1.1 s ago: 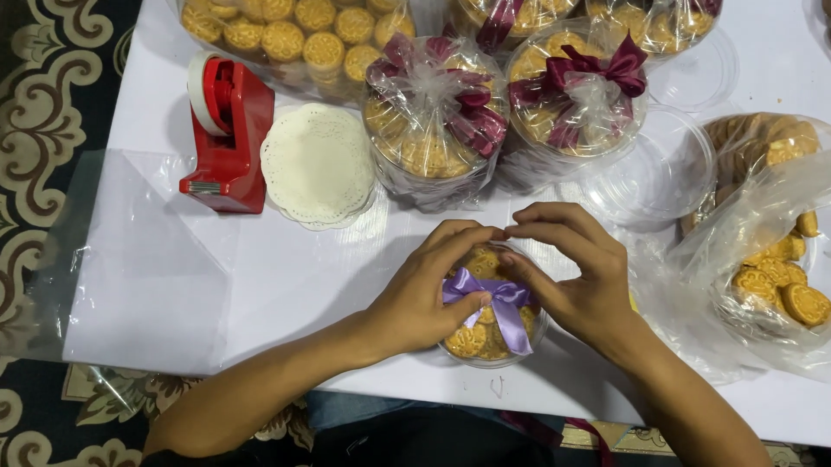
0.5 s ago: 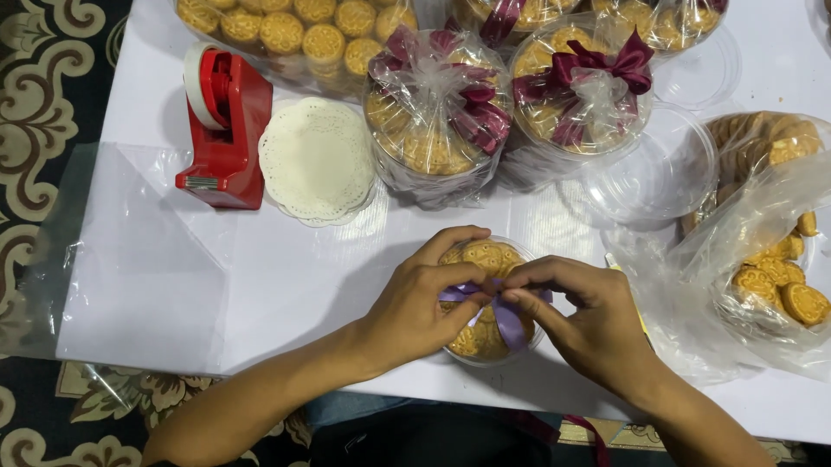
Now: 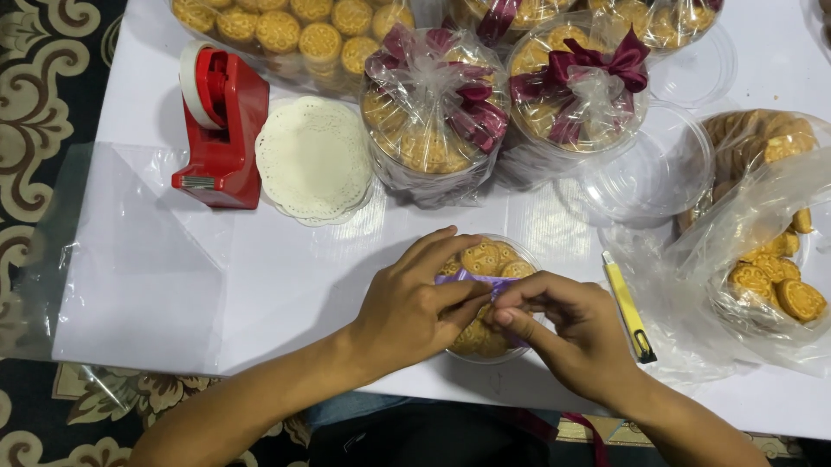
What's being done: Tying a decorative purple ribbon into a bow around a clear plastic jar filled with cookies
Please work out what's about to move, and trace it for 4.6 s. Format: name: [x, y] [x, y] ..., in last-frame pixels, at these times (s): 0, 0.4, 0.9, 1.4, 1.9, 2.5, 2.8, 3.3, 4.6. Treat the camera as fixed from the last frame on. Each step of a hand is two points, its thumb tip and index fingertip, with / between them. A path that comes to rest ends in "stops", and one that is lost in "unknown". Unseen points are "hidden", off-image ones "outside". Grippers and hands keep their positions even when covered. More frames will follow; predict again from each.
right hand: [496, 316]/[494, 312] [496, 300]/[493, 295] [492, 304]/[488, 282] [490, 309]/[489, 276] [484, 310]/[485, 281] [487, 303]/[488, 268] [488, 288]/[488, 268] [498, 286]/[497, 270] [492, 300]/[492, 280]

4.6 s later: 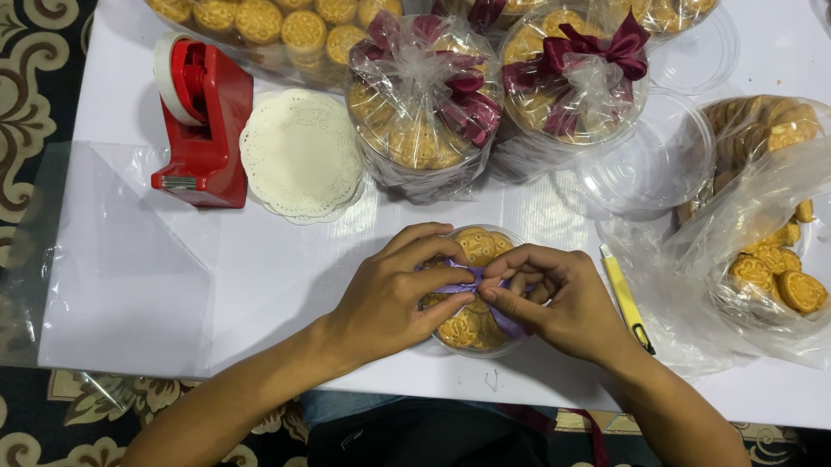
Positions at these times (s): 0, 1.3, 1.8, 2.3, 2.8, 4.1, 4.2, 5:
purple ribbon bow: [478, 284] [476, 284] [476, 286] [487, 286] [496, 285] [481, 281] stops
left hand: [468, 294]/[468, 280] [472, 301]/[476, 264] [473, 302]/[468, 275] [476, 302]/[476, 277] [478, 287]/[474, 279] [471, 297]/[472, 268] [469, 298]/[471, 264] [480, 306]/[477, 266]
right hand: [487, 298]/[487, 276] [485, 286]/[488, 263] [484, 276]/[491, 258] [488, 260]/[491, 239] [500, 256]/[497, 238] [488, 291]/[488, 275] [483, 288]/[482, 275] [483, 291]/[478, 277]

